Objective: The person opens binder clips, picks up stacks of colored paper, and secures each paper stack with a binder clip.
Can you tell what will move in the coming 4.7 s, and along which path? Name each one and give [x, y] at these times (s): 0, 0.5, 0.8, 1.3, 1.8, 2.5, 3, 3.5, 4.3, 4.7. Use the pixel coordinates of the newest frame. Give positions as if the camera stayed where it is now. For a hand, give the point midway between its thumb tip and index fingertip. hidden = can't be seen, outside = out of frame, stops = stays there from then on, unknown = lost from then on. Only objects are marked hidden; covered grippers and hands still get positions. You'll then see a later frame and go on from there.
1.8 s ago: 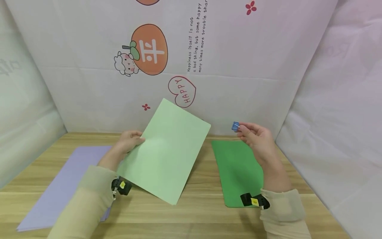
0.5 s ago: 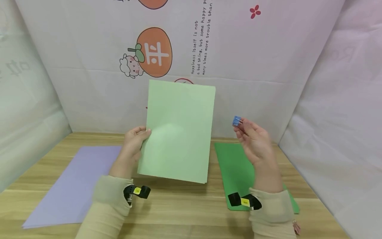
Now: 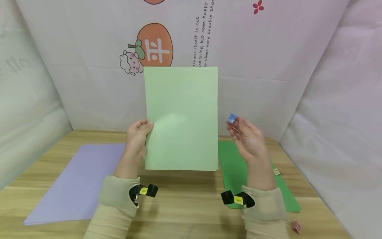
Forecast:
light green paper stack: [181, 118] [180, 114] [183, 115] [184, 116] [186, 118] [186, 119] [187, 118] [187, 118] [185, 127] [184, 135]
blue binder clip: [232, 119] [229, 118] [229, 118] [228, 121] [229, 123] [226, 124] [223, 123] [222, 123] [218, 129] [215, 134]
left hand: [157, 122] [153, 119] [155, 119] [155, 120] [156, 121] [157, 121] [158, 121] [158, 122] [157, 129] [159, 134]
right hand: [239, 117] [234, 116] [236, 117] [236, 119] [236, 120] [234, 122] [231, 122] [229, 121] [225, 126] [221, 131]

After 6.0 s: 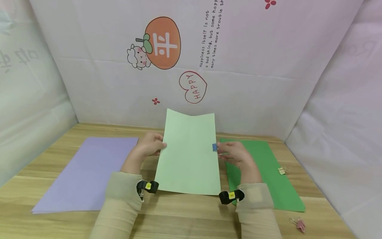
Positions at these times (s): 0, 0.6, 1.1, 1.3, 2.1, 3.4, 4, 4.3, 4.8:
light green paper stack: [189, 151] [190, 159] [192, 163] [192, 164] stops
blue binder clip: [215, 147] [215, 155] [216, 159] stops
left hand: [170, 143] [172, 150] [173, 156] [173, 157] [170, 153] [146, 157] [127, 162] [120, 164] [118, 170]
right hand: [221, 145] [221, 153] [221, 157] [222, 157] [222, 158] [273, 156] [301, 174] [302, 185] [302, 205]

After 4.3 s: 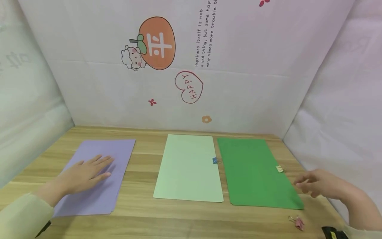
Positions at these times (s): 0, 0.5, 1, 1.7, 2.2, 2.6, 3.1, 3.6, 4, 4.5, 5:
purple paper stack: [106, 184] [106, 184] [109, 176] [118, 173] [123, 171] [126, 170] [127, 170] stops
pink binder clip: [298, 222] [298, 222] [298, 222] [299, 224] [297, 220] [293, 210] [279, 184] [268, 161] [259, 152] [251, 133] [244, 125]
left hand: [116, 166] [114, 172] [115, 176] [125, 172] [130, 171] [133, 170] unknown
right hand: [300, 183] [300, 203] [298, 209] [301, 218] [301, 214] [297, 204] [284, 181] [275, 157] [267, 151] [258, 134] [252, 125]

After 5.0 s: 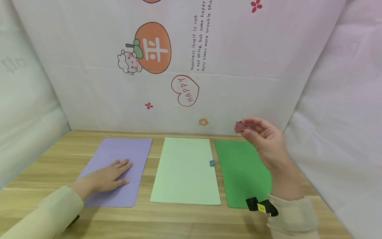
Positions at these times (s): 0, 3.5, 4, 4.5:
pink binder clip: [239, 127] [219, 135] stops
right hand: [247, 127] [226, 135] stops

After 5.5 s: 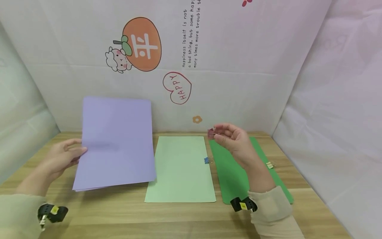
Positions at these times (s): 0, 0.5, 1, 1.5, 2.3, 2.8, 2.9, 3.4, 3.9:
purple paper stack: [116, 143] [127, 138] [144, 136] [164, 137] [179, 136] [179, 135] [179, 136] [180, 137] [181, 138]
pink binder clip: [212, 133] [215, 131] [216, 131] [218, 131] [220, 135] [218, 137] [218, 137] [217, 140] [214, 140]
left hand: [92, 146] [103, 142] [120, 140] [139, 140] [153, 140] [152, 140] [152, 141] [154, 141] [155, 142]
right hand: [218, 133] [222, 130] [223, 131] [226, 130] [227, 133] [225, 137] [225, 137] [223, 141] [221, 140]

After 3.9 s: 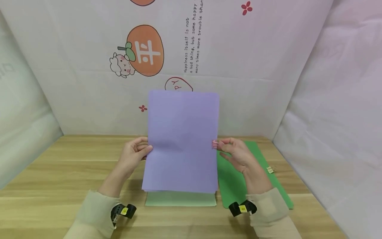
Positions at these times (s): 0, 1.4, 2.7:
purple paper stack: [182, 141] [159, 136] hidden
pink binder clip: [215, 144] [195, 141] hidden
left hand: [157, 145] [129, 142] unknown
right hand: [222, 144] [202, 140] unknown

